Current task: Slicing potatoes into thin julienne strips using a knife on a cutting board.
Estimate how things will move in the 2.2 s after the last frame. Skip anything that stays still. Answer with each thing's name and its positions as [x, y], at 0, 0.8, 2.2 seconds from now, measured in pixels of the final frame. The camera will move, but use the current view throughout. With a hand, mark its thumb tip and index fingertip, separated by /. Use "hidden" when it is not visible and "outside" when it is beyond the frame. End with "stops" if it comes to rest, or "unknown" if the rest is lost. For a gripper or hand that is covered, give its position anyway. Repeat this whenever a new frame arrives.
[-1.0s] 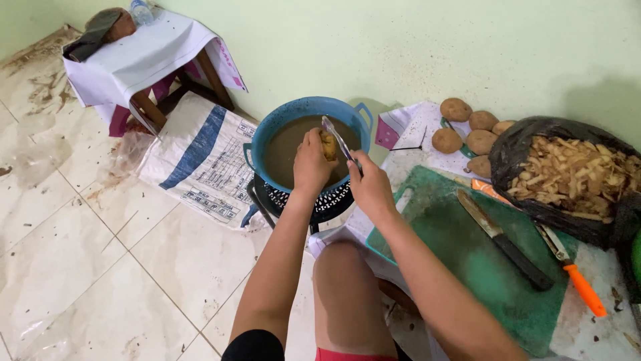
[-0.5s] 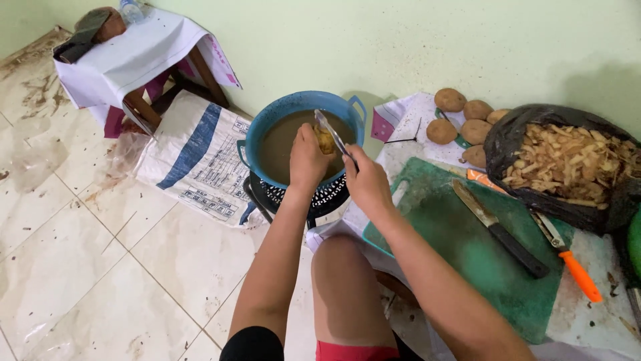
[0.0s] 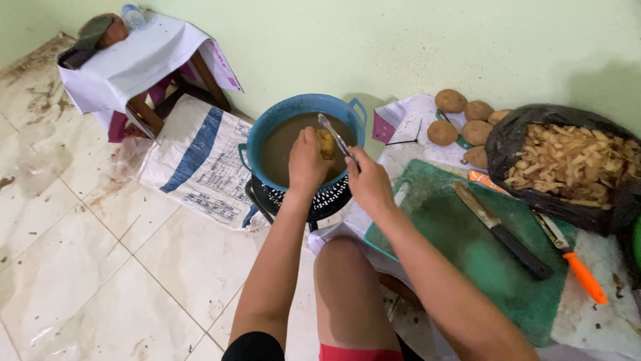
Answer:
yellowish potato: [325, 144] [310, 145] [318, 144]
purple and white toothbrush: [339, 140] [330, 162] [354, 144]
left hand: [331, 163]/[315, 139] [319, 163]/[302, 141] [330, 161]/[311, 140]
right hand: [349, 161]/[346, 153] [343, 181]/[338, 172] [367, 164]/[362, 159]

